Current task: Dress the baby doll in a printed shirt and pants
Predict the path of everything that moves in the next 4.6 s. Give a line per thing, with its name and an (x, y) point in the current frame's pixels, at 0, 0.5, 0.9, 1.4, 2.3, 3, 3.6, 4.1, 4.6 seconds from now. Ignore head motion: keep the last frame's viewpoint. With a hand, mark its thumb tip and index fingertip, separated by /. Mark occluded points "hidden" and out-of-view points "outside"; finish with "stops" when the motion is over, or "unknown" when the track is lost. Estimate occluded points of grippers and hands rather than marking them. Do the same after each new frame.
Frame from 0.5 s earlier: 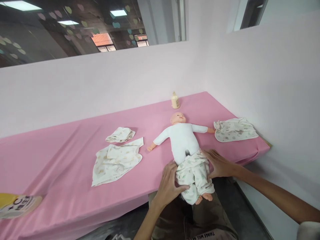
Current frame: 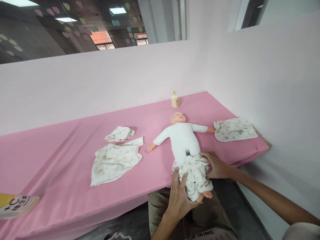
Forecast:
white baby pants with green print: (194, 175) (195, 180) (195, 185) (197, 199) (180, 179) (172, 165) (211, 176) (209, 178) (182, 133)
left hand: (198, 197)/(185, 173) (194, 194)/(182, 180) (187, 192)/(180, 184) (188, 195)/(184, 193) (125, 171)/(123, 172) (118, 137)/(120, 133) (142, 161)/(122, 178) (184, 166)/(183, 169) (149, 108)/(148, 113)
right hand: (206, 175)/(199, 155) (210, 205)/(204, 166) (203, 196)/(202, 179) (210, 203)/(203, 188) (228, 154)/(222, 145) (216, 140)/(217, 134) (235, 135)/(219, 142) (222, 141)/(221, 142) (208, 98)/(225, 109)

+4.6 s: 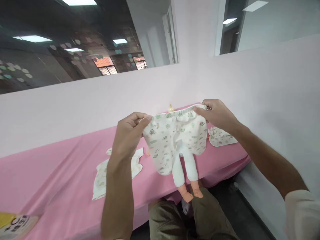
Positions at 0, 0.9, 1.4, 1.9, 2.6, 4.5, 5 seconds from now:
white baby pants with green print: (176, 135) (186, 137) (178, 182) (190, 159) (213, 121) stops
white baby shirt with yellow print: (104, 177) (104, 177) (104, 177) (104, 177) (104, 177) (158, 169) (157, 164)
left hand: (151, 118)/(150, 122) (188, 155)/(182, 141) (174, 169)/(168, 170) (170, 163)/(167, 159) (169, 173)/(170, 174) (92, 168)/(93, 166) unknown
right hand: (194, 108)/(207, 115) (187, 107)/(187, 102) (193, 160)/(189, 152) (189, 149)/(186, 146) (219, 122)/(224, 118) unknown

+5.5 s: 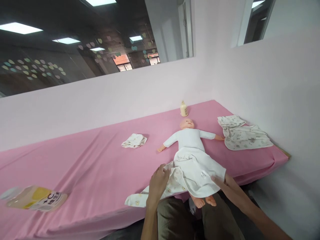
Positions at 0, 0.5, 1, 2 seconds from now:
white baby shirt with yellow print: (189, 173) (183, 180) (184, 182) (177, 174)
left hand: (169, 168)/(168, 165) (175, 201)/(168, 208) (169, 173)/(160, 165) (160, 158)/(153, 164)
right hand: (214, 176)/(212, 170) (177, 162)/(175, 158) (169, 167)/(168, 166) (172, 149)/(172, 147)

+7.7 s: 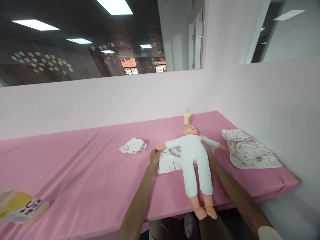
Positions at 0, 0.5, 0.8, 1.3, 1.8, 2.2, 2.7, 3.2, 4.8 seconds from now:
baby doll with white cloth body: hidden (194, 152) (195, 150) (195, 151) (194, 150) (195, 150) (195, 151) (193, 152) (184, 152)
white baby shirt with yellow print: (170, 160) (170, 162) (169, 163) (167, 159) (168, 163) (171, 151) (173, 151) (174, 153) (207, 154)

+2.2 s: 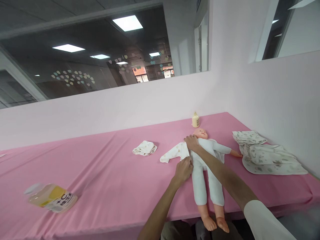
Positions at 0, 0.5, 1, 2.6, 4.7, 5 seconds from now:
baby doll with white cloth body: (205, 153) (204, 153) (203, 154) (193, 154) (190, 155) (190, 156)
white baby shirt with yellow print: (181, 153) (182, 153) (183, 155) (217, 157) (217, 156) (223, 154)
left hand: (189, 166)/(192, 166) (168, 154)/(170, 151) (169, 146)/(167, 142) (213, 145)/(209, 141) (223, 148)/(221, 141) (221, 147)/(217, 144)
right hand: (188, 141)/(185, 142) (191, 140)/(187, 139) (224, 154)/(221, 156) (230, 163)/(226, 159) (219, 138)/(221, 137) (225, 139)/(225, 138)

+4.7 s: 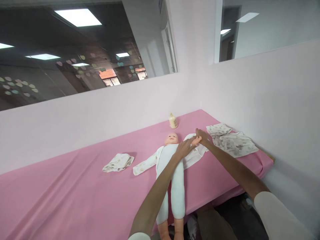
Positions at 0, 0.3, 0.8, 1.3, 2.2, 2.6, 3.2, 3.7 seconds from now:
white baby shirt with yellow print: (194, 153) (198, 150) (195, 152) (187, 151) (177, 153) (178, 161) stops
left hand: (197, 145)/(195, 138) (196, 144)/(193, 141) (194, 150)/(192, 147) (186, 151)/(184, 146) (171, 163)/(173, 164) (168, 150)/(168, 150) stops
right hand: (194, 136)/(196, 134) (200, 136)/(200, 135) (199, 143)/(196, 138) (190, 160)/(188, 150) (177, 161)/(175, 163) (173, 149)/(177, 147) (177, 142)/(174, 144) (174, 142)/(172, 146)

